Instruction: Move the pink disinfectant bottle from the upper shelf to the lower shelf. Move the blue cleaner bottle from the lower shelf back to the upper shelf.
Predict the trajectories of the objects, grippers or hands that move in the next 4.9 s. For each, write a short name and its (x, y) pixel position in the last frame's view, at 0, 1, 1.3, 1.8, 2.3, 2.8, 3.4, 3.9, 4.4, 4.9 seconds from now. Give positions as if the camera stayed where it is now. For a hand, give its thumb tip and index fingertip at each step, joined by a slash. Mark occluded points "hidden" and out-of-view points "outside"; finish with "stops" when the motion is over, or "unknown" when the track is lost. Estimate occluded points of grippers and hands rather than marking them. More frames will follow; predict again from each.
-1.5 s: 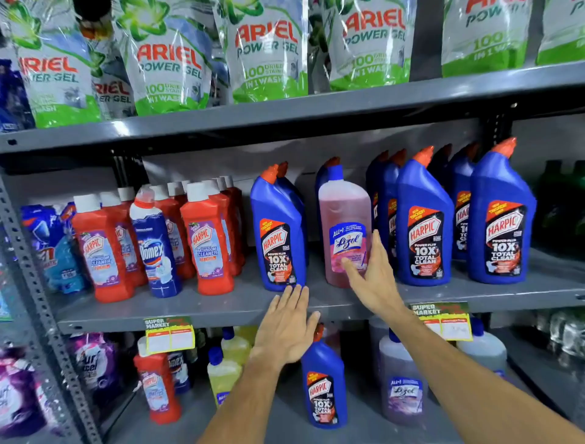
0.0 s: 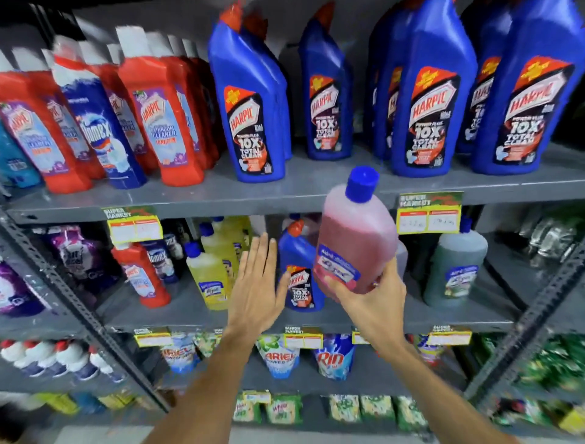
pink Lizol disinfectant bottle: (355, 238) (332, 265) stops
blue Harpic cleaner bottle: (300, 268) (300, 268) (300, 268) (300, 268) (299, 265) (303, 270) (315, 273) (313, 160) (341, 96) (338, 111)
left hand: (286, 272)/(271, 240) (284, 321)/(275, 299) (284, 321)/(275, 299) (284, 322)/(275, 299) (281, 323)/(273, 299) (281, 322)/(273, 299) (277, 316)/(266, 293) (276, 243)/(254, 206) (274, 199)/(259, 180) (272, 199)/(259, 181)
right hand: (324, 278)/(360, 252) (334, 311)/(354, 291) (331, 299)/(350, 279) (328, 314)/(343, 299) (291, 277)/(311, 240) (295, 291)/(313, 259) (303, 299)/(322, 267) (297, 203)/(342, 142) (330, 111)/(372, 60) (327, 178)/(359, 132)

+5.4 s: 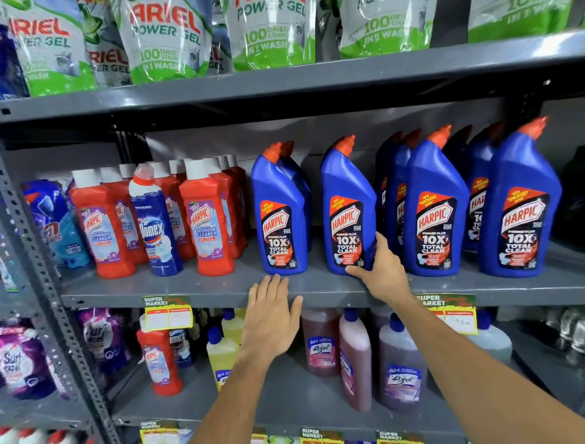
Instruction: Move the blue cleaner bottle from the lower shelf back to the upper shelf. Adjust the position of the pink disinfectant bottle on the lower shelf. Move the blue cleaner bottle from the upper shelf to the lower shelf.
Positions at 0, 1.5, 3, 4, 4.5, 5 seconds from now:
pink Lizol disinfectant bottle: (356, 362) (351, 351) (322, 353) stops
blue Harpic cleaner bottle: (348, 211) (364, 217) stops
blue and white Domex bottle: (155, 222) (155, 222) (155, 222) (155, 222) (155, 222) (172, 220)
left hand: (297, 294)/(283, 274) (293, 418)/(281, 388) (291, 421)/(280, 394) (276, 419)/(260, 384) (126, 317)/(102, 293) (111, 295)/(107, 278)
right hand: (345, 268)/(371, 234) (341, 378)/(368, 357) (322, 394)/(332, 364) (308, 403)/(322, 380) (164, 304)/(174, 271) (139, 257)/(172, 227)

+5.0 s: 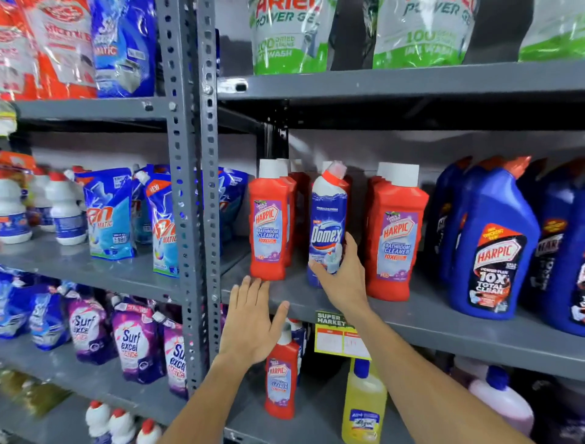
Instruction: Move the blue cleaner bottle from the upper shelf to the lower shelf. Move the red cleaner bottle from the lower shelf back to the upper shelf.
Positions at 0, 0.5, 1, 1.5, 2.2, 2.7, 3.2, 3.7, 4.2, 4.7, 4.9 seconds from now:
blue and white Domex bottle: (327, 226) (332, 229) (340, 255) (296, 397) (315, 367) (310, 355) (319, 376) stops
red Harpic cleaner bottle: (282, 373) (282, 373) (282, 373) (282, 373) (282, 373) (282, 373) (282, 365) (306, 404) (306, 324) (332, 234) (329, 232)
left hand: (284, 302)/(265, 279) (283, 302)/(267, 277) (277, 314)/(256, 281) (268, 423)/(252, 387) (264, 438)/(251, 405) (265, 438)/(251, 405) (265, 438)/(251, 405) (262, 438)/(251, 402) (252, 370)/(235, 330) (280, 303)/(257, 272) (279, 302)/(260, 275)
right hand: (311, 264)/(343, 236) (315, 258)/(342, 237) (311, 295)/(338, 260) (288, 441)/(307, 402) (309, 397)/(330, 379) (305, 390)/(326, 377) (277, 387)/(293, 363) (299, 430)/(308, 405) (301, 362)/(314, 326) (325, 248)/(341, 229) (318, 273)/(340, 235)

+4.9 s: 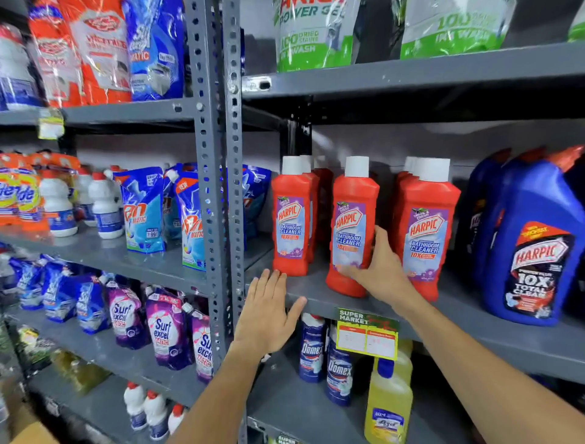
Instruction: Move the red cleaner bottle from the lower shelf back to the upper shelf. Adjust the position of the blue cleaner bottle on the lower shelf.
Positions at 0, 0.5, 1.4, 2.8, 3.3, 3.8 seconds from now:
blue and white Domex bottle: (340, 366) (340, 366) (340, 366) (331, 362) (309, 359) (308, 358)
left hand: (301, 299)/(282, 271) (301, 298)/(284, 273) (298, 305)/(280, 271) (281, 429)/(271, 400) stops
right hand: (340, 271)/(364, 232) (341, 275)/(361, 243) (353, 265)/(375, 241) (318, 398)/(335, 381) (299, 396)/(314, 376) (307, 401)/(325, 376)

